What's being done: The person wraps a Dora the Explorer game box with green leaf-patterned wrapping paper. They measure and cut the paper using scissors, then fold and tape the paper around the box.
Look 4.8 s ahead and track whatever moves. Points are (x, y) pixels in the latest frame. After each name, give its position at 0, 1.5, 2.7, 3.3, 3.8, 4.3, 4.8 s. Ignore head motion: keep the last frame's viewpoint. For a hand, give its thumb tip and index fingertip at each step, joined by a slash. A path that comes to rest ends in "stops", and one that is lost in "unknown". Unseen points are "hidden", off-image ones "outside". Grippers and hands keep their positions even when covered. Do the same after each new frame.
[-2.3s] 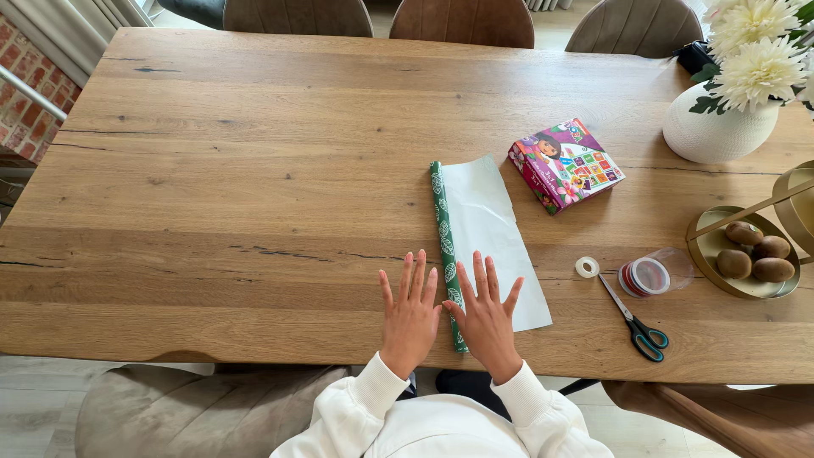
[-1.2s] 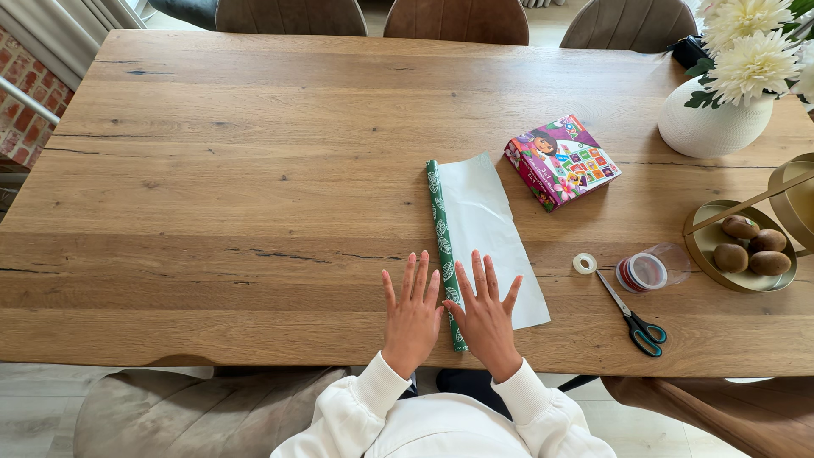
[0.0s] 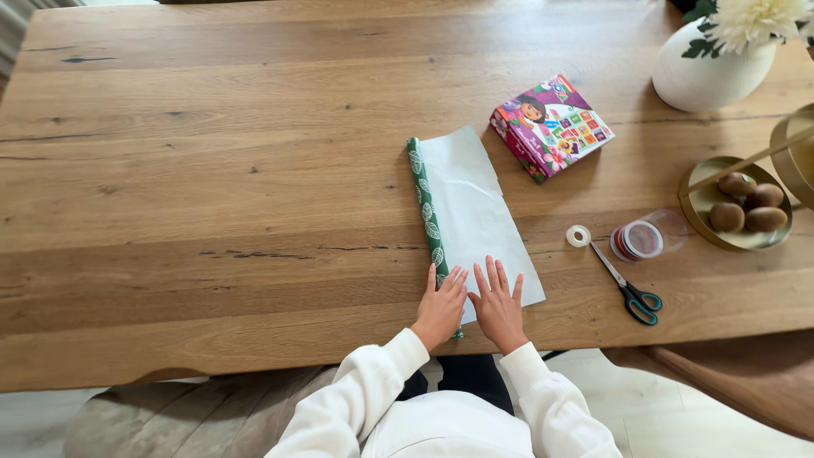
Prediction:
green leaf-patterned wrapping paper roll: (468, 226) (426, 243) (421, 251) (433, 214) (433, 187) (433, 187) (466, 239)
Dora the Explorer game box: (552, 126) (552, 126) (552, 126) (552, 126) (554, 125) (564, 132) (547, 158)
left hand: (462, 309)/(461, 286) (350, 281)/(352, 261) (441, 278)/(448, 255) (497, 185)/(487, 168) (510, 128)/(493, 120) (511, 152)/(497, 145) (473, 213)/(461, 197)
right hand: (470, 294)/(476, 265) (514, 293)/(531, 274) (534, 250)/(548, 237) (564, 183)/(569, 185) (562, 158)/(561, 162) (576, 165)/(576, 162) (574, 196)/(564, 194)

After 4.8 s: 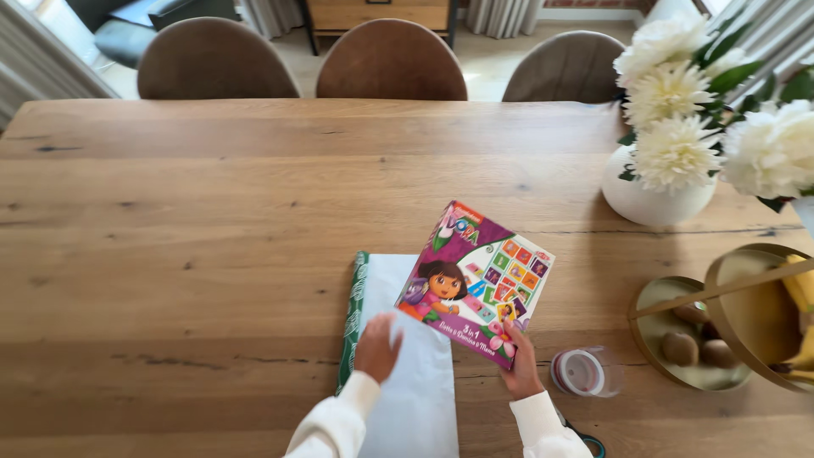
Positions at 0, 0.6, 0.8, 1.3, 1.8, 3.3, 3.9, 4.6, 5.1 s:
green leaf-patterned wrapping paper roll: (401, 356) (356, 346) (347, 371) (330, 379) (323, 377) (254, 371) (252, 373) (249, 378) (238, 387)
Dora the Explorer game box: (476, 282) (408, 348) (412, 350) (402, 356) (401, 352) (293, 370) (292, 367) (281, 376) (281, 376)
left hand: (403, 333)/(392, 313) (362, 398)/(356, 374) (313, 403)/(311, 375) (232, 423)/(239, 389) (188, 440)/(185, 408) (163, 456)/(158, 427) (163, 455)/(158, 428) (166, 454)/(159, 429) (160, 439)/(157, 433)
right hand: (509, 323)/(501, 316) (444, 372)/(441, 360) (446, 373)/(446, 359) (441, 371)/(441, 358) (444, 362)/(442, 353) (352, 373)/(357, 360) (350, 369)/(360, 362) (437, 362)/(454, 352) (438, 376)/(456, 375)

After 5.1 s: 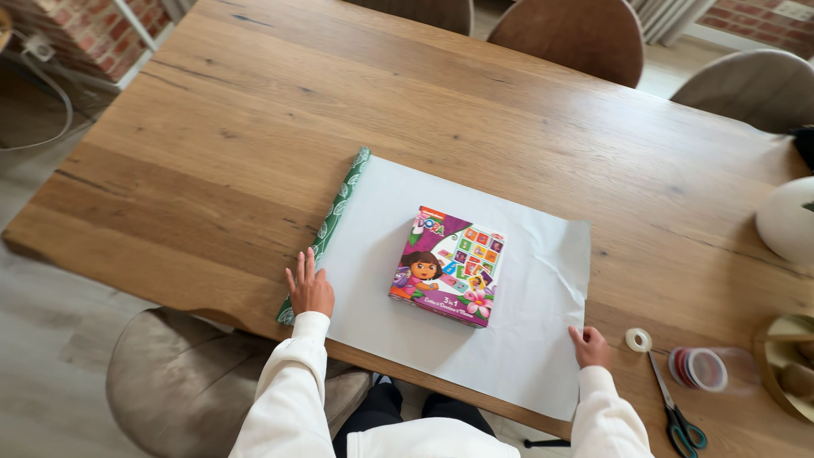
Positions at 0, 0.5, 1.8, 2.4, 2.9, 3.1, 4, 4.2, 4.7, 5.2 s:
green leaf-patterned wrapping paper roll: (382, 267) (380, 266) (381, 265) (382, 269) (377, 263) (362, 261) (469, 283) (467, 283) (458, 270) (390, 256)
Dora the Explorer game box: (448, 266) (448, 266) (448, 266) (448, 266) (445, 262) (429, 257) (406, 248) stops
left hand: (326, 281)/(323, 277) (329, 281)/(328, 269) (311, 276)/(309, 256) (327, 289)/(312, 252) (326, 290)/(312, 253) (325, 290)/(312, 253) (330, 288)/(315, 252) (336, 297)/(311, 253) (328, 288)/(309, 254) (315, 294)/(304, 268)
right hand: (567, 319)/(579, 326) (513, 278)/(516, 290) (590, 311)/(586, 325) (522, 294)/(525, 279) (474, 293)/(484, 273) (458, 288)/(470, 268) (564, 309)/(606, 313) (561, 305)/(582, 318) (523, 237)/(530, 253) (362, 198)/(372, 216)

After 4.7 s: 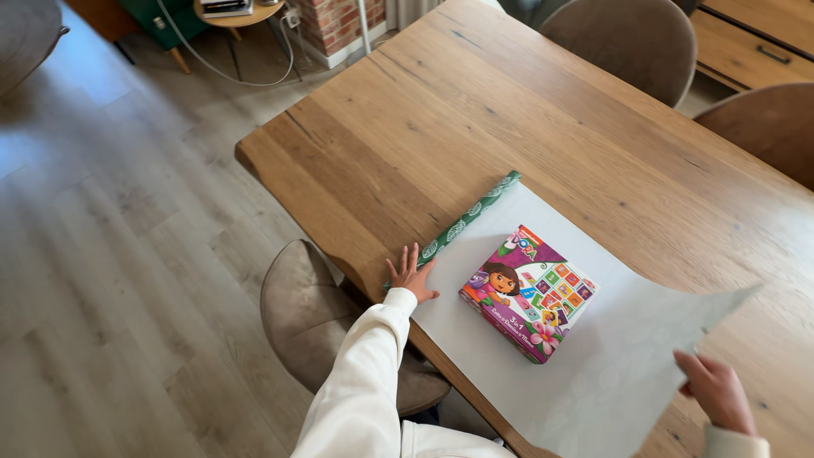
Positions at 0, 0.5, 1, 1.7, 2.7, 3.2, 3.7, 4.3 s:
green leaf-patterned wrapping paper roll: (579, 343) (511, 295) (511, 271) stops
left hand: (438, 296)/(434, 258) (424, 296)/(424, 269) (419, 278)/(425, 265) (484, 292)/(469, 261) (472, 287)/(466, 259) stops
right hand: (674, 346)/(673, 365) (511, 232)/(512, 252) (477, 237)/(481, 254) (467, 242)/(471, 249) (482, 268)/(476, 266) (517, 249)/(512, 224) (482, 312)/(471, 283) (497, 300)/(505, 273)

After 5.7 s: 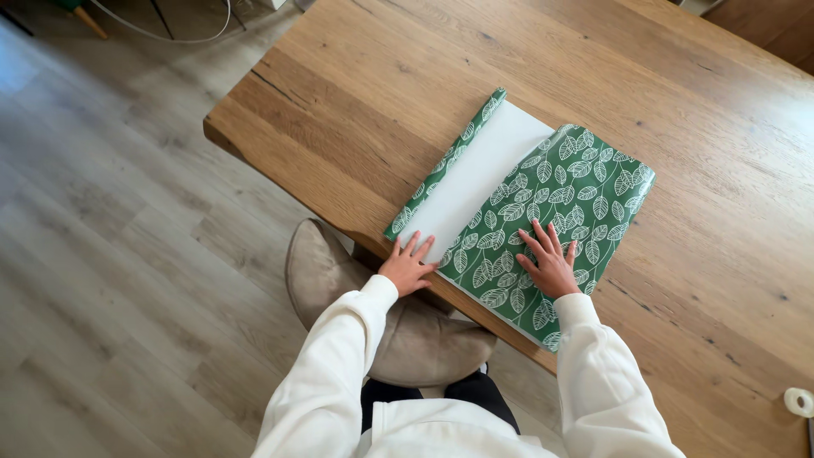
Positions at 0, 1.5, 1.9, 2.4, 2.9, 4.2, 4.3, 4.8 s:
green leaf-patterned wrapping paper roll: (521, 216) (514, 205) (491, 209) (499, 206) (545, 233) (550, 252) stops
Dora the Explorer game box: hidden hidden (545, 221) (562, 229) (644, 273) (669, 293) stops
left hand: (428, 283)/(437, 262) (420, 276)/(438, 256) (421, 275)/(440, 255) (419, 276)/(439, 256) (419, 277)/(438, 257) (406, 278)/(431, 256) (407, 273)/(428, 257) (412, 275)/(433, 257)
right hand: (516, 255)/(519, 231) (444, 244)/(462, 239) (551, 281)/(574, 278) (485, 236)/(502, 217) (571, 275)/(578, 263) outside outside outside

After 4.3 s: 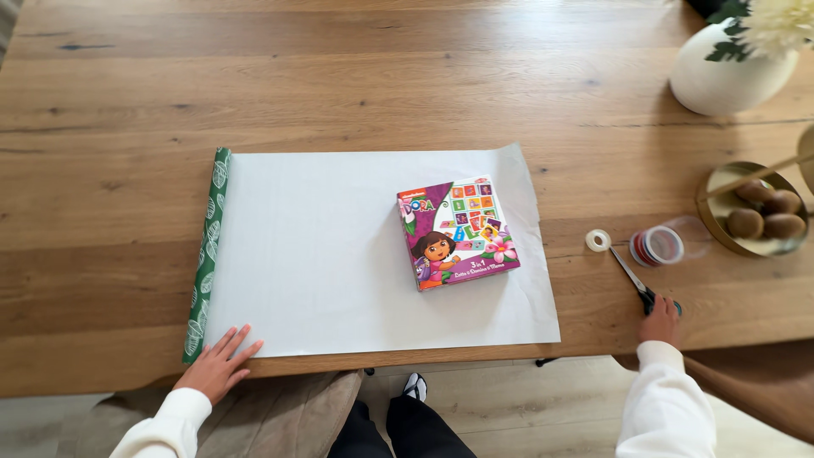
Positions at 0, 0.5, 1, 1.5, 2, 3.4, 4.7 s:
green leaf-patterned wrapping paper roll: (375, 252) (372, 250) (378, 248) (369, 248) (364, 256) (347, 262) (357, 255)
black and teal scissors: (642, 290) (642, 296) (623, 316) (361, 330) (240, 400) (241, 411) (212, 430)
left hand: (249, 372)/(262, 339) (254, 370)/(265, 336) (258, 371)/(269, 335) (265, 372)/(270, 336) (250, 354)/(268, 337) (261, 370)/(259, 342) (252, 352)/(256, 338)
right hand: (653, 300)/(659, 277) (647, 305)/(650, 289) (606, 322)/(628, 313) (387, 340)/(372, 319) (268, 412)/(272, 378) (274, 416)/(288, 383) (231, 428)/(259, 398)

